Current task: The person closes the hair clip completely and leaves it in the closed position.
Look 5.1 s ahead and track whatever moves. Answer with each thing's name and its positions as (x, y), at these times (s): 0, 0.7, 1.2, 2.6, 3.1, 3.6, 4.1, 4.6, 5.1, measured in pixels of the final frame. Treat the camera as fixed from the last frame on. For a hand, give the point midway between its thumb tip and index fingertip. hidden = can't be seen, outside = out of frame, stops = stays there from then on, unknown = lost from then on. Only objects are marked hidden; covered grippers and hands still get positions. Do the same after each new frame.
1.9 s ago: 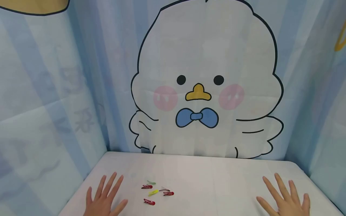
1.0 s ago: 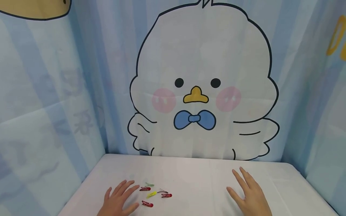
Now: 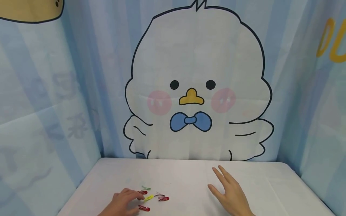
red snap hair clip: (144, 208) (144, 208) (144, 208) (171, 186) (178, 184) (182, 181) (185, 184) stops
left hand: (144, 203) (145, 203) (144, 205) (169, 184) (175, 180) (180, 177) (183, 180) stops
right hand: (211, 174) (207, 174) (207, 174) (202, 173) (198, 174) (192, 176) (188, 182) stops

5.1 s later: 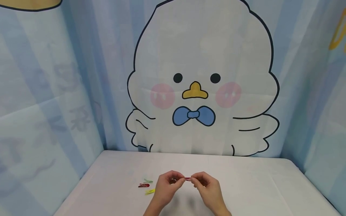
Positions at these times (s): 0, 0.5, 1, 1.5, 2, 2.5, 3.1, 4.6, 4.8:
red snap hair clip: (188, 179) (189, 180) (188, 181) (189, 182) (193, 180) (198, 178) (206, 177) (216, 183) (216, 183)
left hand: (185, 176) (185, 177) (185, 177) (186, 178) (181, 180) (170, 178) (156, 176) (147, 185) (147, 186)
right hand: (192, 176) (192, 178) (191, 180) (191, 182) (195, 180) (200, 178) (208, 176) (219, 182) (219, 182)

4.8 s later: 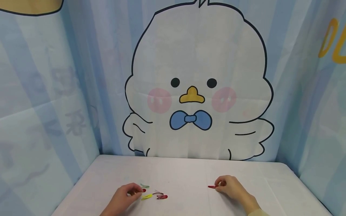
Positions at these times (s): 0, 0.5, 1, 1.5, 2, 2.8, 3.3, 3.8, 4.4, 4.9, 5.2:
yellow snap hair clip: (147, 197) (147, 197) (147, 197) (147, 197) (148, 197) (152, 191) (158, 188) (172, 186) (178, 185) (182, 184) (185, 184)
left hand: (143, 191) (143, 192) (145, 194) (145, 195) (145, 193) (148, 189) (155, 186) (168, 184) (174, 182) (177, 181) (180, 181)
right hand: (216, 185) (217, 178) (217, 176) (216, 175) (214, 174) (207, 174) (204, 175) (202, 177) (197, 179) (193, 180) (191, 181)

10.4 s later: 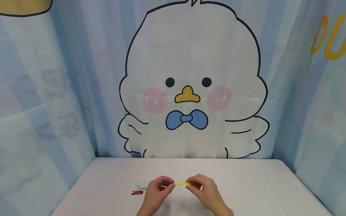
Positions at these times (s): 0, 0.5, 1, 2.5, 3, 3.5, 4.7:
yellow snap hair clip: (184, 184) (186, 182) (193, 181) (206, 181) (210, 183) (212, 183) (211, 191)
left hand: (176, 181) (168, 178) (160, 178) (155, 192) (156, 194) stops
right hand: (187, 184) (190, 182) (196, 179) (210, 180) (213, 181) (216, 183) (215, 189)

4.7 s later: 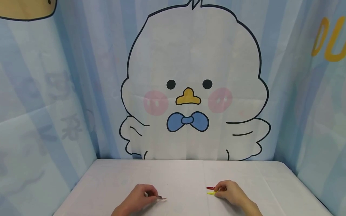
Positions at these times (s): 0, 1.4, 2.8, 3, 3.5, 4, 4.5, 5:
red snap hair clip: (162, 199) (166, 186) (178, 188) (180, 189) stops
left hand: (159, 196) (163, 183) (174, 184) (175, 184) (176, 184) stops
right hand: (216, 191) (214, 177) (192, 180) (190, 181) (185, 186) stops

